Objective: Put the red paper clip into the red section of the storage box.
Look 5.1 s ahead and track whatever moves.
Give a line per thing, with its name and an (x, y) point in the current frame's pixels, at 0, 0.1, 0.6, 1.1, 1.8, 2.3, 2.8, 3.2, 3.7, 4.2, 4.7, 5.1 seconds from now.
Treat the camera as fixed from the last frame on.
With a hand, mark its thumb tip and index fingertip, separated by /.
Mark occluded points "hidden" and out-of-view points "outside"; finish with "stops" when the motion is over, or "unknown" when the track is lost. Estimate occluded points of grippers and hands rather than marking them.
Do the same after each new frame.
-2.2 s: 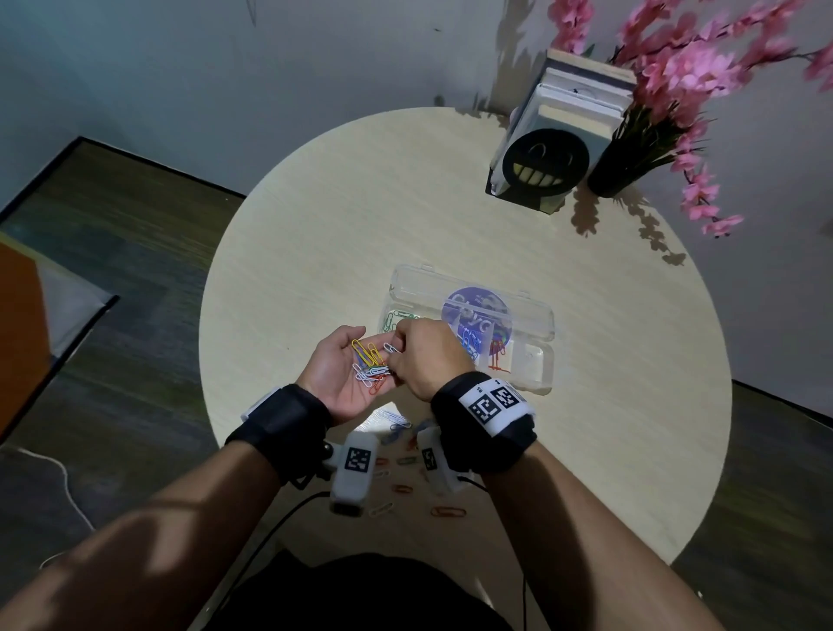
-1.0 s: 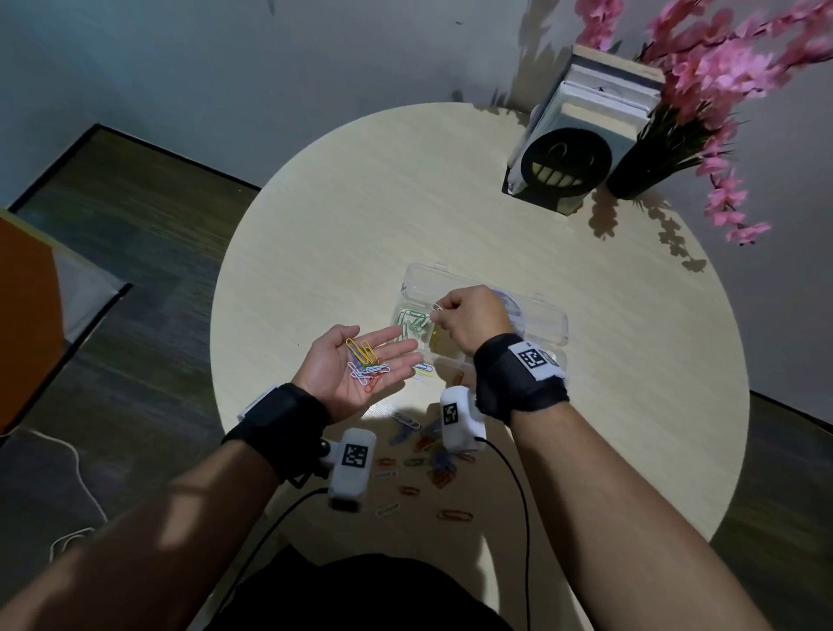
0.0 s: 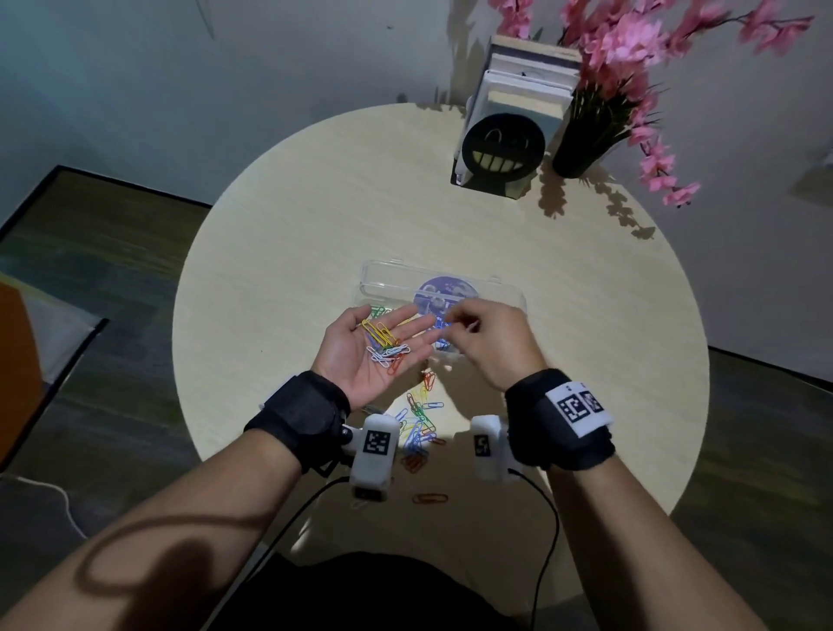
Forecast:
bunch of colored paper clips: (383, 345) (383, 344) (373, 346) (344, 345) (366, 332) (382, 330) (383, 329) (390, 327) (398, 328) stops
red paper clip: (394, 366) (395, 366) (377, 360) (360, 354) (381, 343) (398, 341) (403, 343) (407, 344) (414, 343) (416, 345) (420, 343) (444, 336)
left hand: (379, 309)/(421, 310) (377, 308)/(422, 310) (368, 315)/(415, 318) (344, 314)/(389, 316) (364, 302)/(404, 305) (377, 300)/(420, 302) (378, 303)/(419, 303) (381, 302)/(421, 304) (392, 302)/(432, 304) stops
right hand: (446, 330)/(442, 325) (411, 348)/(401, 335) (400, 337)/(392, 335) (417, 321)/(415, 318) (507, 326)/(506, 327) (474, 316)/(471, 314) (390, 346)/(395, 348) (436, 309)/(435, 308) (521, 340)/(518, 336) (418, 353)/(411, 342) (414, 347)/(423, 346) (424, 342)/(441, 343)

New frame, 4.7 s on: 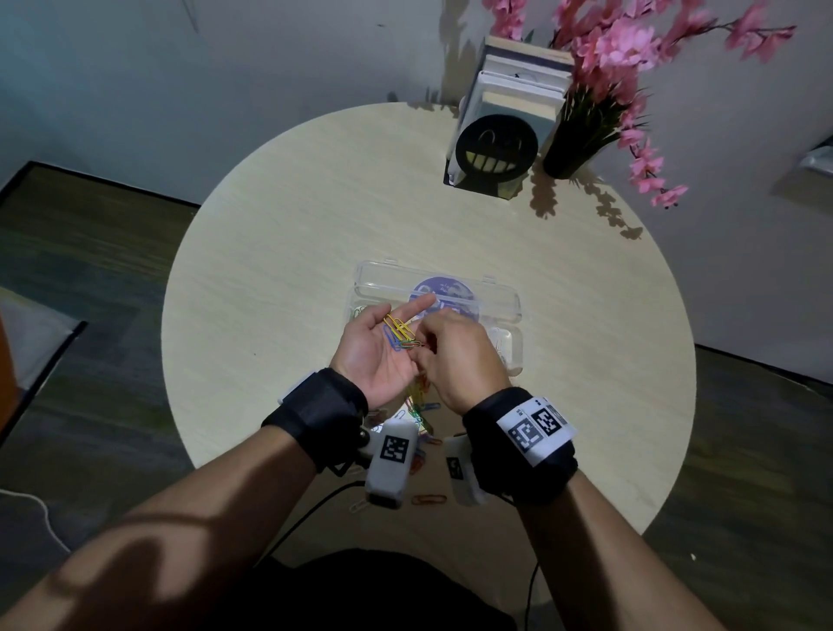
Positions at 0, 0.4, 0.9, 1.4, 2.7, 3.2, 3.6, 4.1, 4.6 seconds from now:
bunch of colored paper clips: (398, 332) (394, 334) (368, 330) (382, 331) (341, 348) (332, 346) (354, 345) hidden hidden
red paper clip: (419, 345) (442, 338) (468, 330) hidden hidden hidden hidden hidden hidden
left hand: (389, 309)/(433, 306) (390, 307)/(432, 306) (366, 306)/(405, 302) (373, 305)/(415, 301) (330, 312)/(381, 318) (328, 308)/(373, 314) (341, 305)/(392, 314) (358, 294)/(405, 314) (352, 382)/(359, 377)
right hand: (413, 349)/(423, 348) (423, 344)/(441, 345) (476, 312)/(475, 324) (418, 332)/(415, 328) (356, 347)/(347, 344) (409, 308)/(402, 305) (358, 339)/(357, 337) (436, 320)/(431, 318) (439, 405)/(429, 390)

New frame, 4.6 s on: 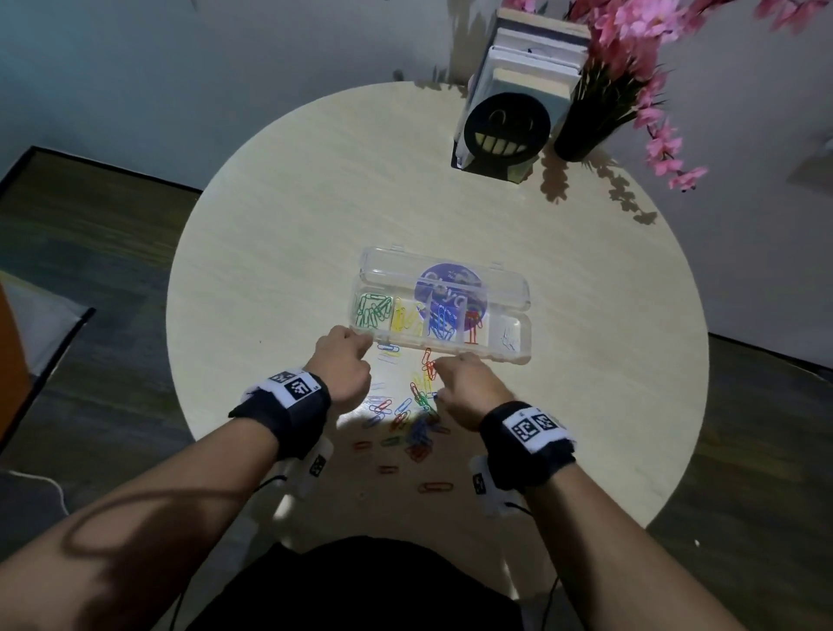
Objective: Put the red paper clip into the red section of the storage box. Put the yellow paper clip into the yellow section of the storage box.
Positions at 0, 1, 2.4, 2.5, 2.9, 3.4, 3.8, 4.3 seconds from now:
bunch of mixed-color paper clips: (411, 414) (411, 414) (377, 420) (377, 420) (390, 386) (399, 362) (399, 359) (396, 352)
yellow paper clip: hidden hidden hidden hidden hidden (400, 352) (406, 335) (405, 332)
left hand: (358, 370)/(365, 365) (354, 453)/(358, 384) (361, 392)/(375, 383) (366, 386)/(379, 380) (397, 346)/(425, 357) (401, 331)/(439, 329) (403, 327)/(436, 325) (401, 323)/(440, 314)
right hand: (446, 393)/(436, 378) (441, 473)/(443, 412) (425, 406)/(409, 408) (430, 403)/(415, 405) (397, 387)/(385, 374) (445, 341)/(429, 329) (413, 345)/(418, 325) (431, 340)/(435, 335)

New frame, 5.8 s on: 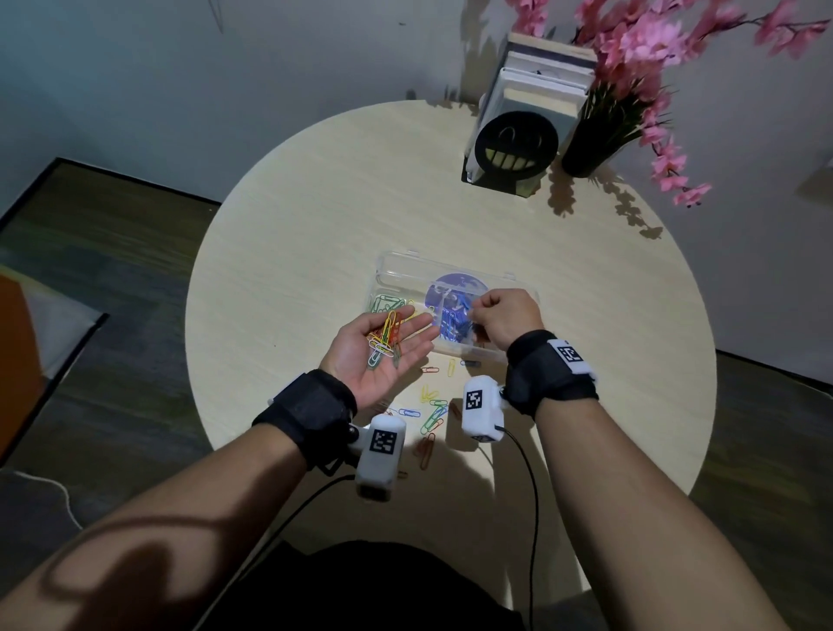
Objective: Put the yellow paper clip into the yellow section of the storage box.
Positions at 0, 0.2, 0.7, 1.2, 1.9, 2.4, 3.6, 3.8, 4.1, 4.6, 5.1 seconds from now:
bunch of mixed-color paper clips: (384, 338) (383, 337) (407, 347) (412, 352) (395, 359) (392, 345) (361, 343) (356, 342) (353, 326) stops
yellow paper clip: (387, 332) (387, 329) (417, 338) (432, 342) (435, 321) (436, 305) (417, 316) stops
left hand: (393, 315)/(415, 313) (391, 314)/(416, 312) (412, 320)/(441, 324) (412, 323)/(451, 330) (404, 313)/(440, 320) (390, 317)/(432, 324) (361, 313)/(402, 313) (353, 314)/(385, 313) (358, 303)/(374, 301) (364, 305)/(378, 304) (364, 308)/(379, 307)
right hand: (471, 318)/(470, 316) (478, 316)/(476, 314) (429, 331)/(419, 310) (442, 323)/(449, 330) (405, 335)/(388, 327) (436, 289)/(440, 294) (437, 312)/(435, 315) (426, 313)/(419, 313) (420, 305)/(417, 309) stops

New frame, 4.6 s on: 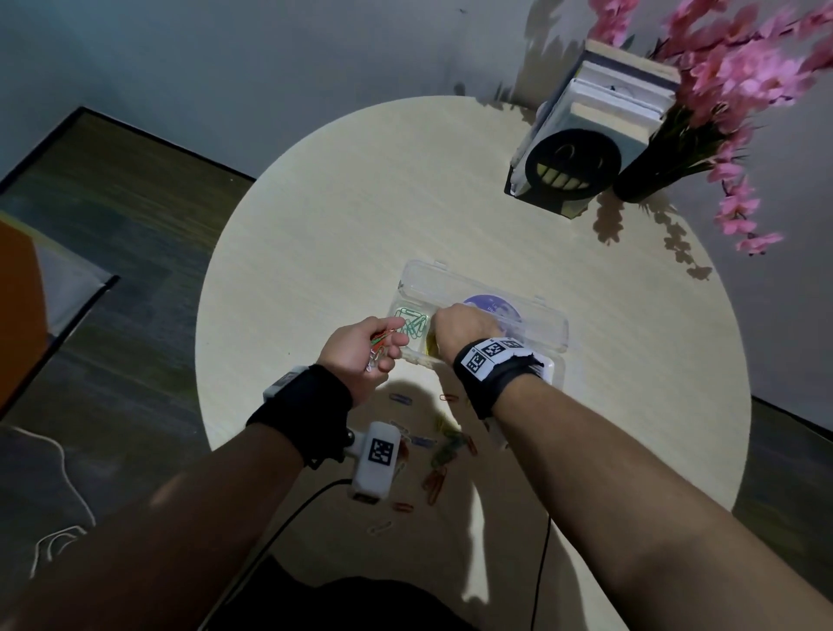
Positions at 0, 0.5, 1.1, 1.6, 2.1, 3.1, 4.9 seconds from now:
bunch of mixed-color paper clips: (379, 347) (381, 350) (396, 354) (436, 383) (451, 398) (446, 405) hidden
left hand: (389, 325)/(404, 324) (389, 329)/(405, 328) (402, 318)/(431, 328) (441, 341)/(484, 359) (461, 350)/(511, 380) (472, 370)/(498, 384) (414, 329)/(468, 343)
right hand: (450, 322)/(448, 328) (448, 325)/(446, 329) (512, 330)/(517, 340) (530, 364)/(525, 371) (481, 389)/(471, 370) (477, 403)/(465, 394) (426, 371)/(437, 351)

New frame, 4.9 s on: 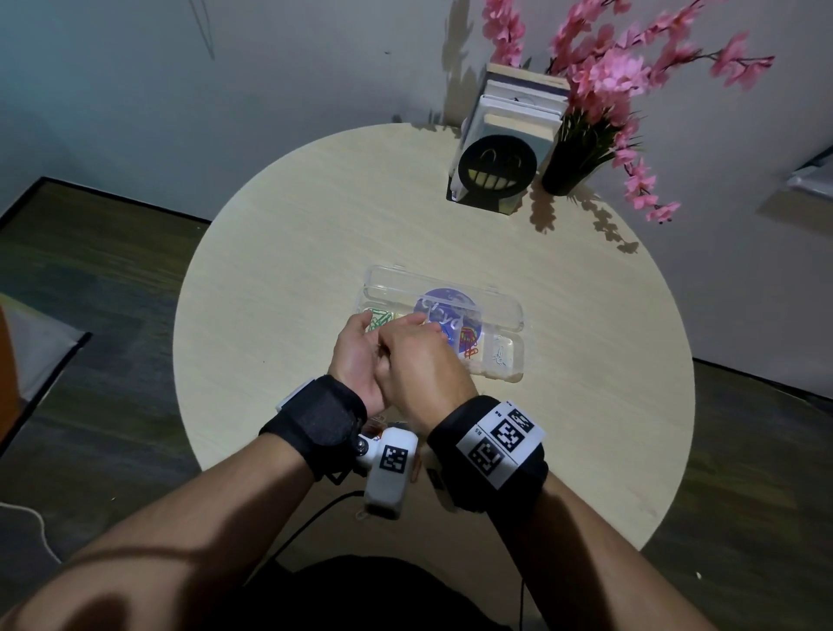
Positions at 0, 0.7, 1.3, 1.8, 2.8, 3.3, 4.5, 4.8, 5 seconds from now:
bunch of mixed-color paper clips: hidden (323, 352) (361, 328) (386, 335) (415, 343) (417, 345) (423, 349) (455, 339) (474, 332)
left hand: (371, 314)/(421, 321) (303, 322)/(344, 321) (339, 306)/(380, 301) (369, 312)/(411, 306) (394, 318)/(436, 318) (398, 316)/(440, 320) (406, 295)/(444, 320) (417, 294)/(454, 318) (416, 304)/(436, 316)
right hand: (382, 343)/(393, 329) (383, 296)/(376, 292) (357, 348)/(369, 351) (389, 341)/(385, 327) (490, 310)/(488, 304) (518, 325)/(516, 322) (433, 353)/(425, 349) (447, 339)/(439, 340) (476, 317)/(471, 321)

